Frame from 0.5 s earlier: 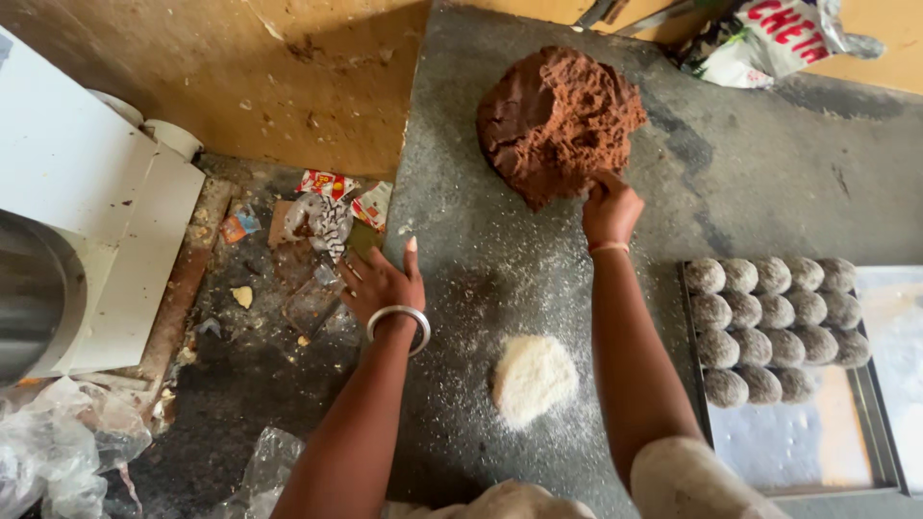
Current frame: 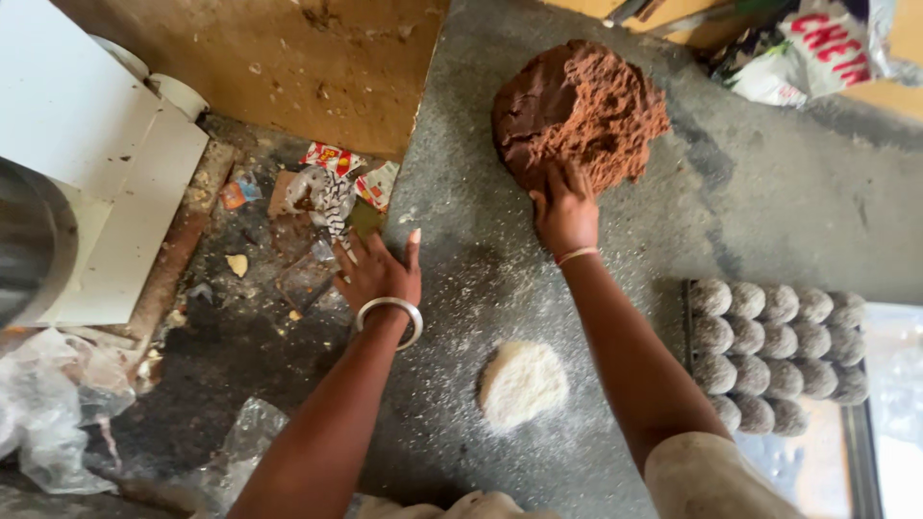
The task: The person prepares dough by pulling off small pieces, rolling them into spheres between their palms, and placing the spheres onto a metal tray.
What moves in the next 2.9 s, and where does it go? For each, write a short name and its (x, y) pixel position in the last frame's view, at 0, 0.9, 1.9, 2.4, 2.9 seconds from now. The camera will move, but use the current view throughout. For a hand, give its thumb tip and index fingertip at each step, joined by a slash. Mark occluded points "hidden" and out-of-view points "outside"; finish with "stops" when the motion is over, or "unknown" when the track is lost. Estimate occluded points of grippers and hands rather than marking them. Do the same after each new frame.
small piece of brown dough: hidden (610, 197) (622, 193) (630, 211) (642, 194)
right hand: (534, 188)/(557, 156) (671, 178)/(672, 164) (624, 176)/(623, 169) (644, 200)/(640, 190) (641, 191)/(634, 181)

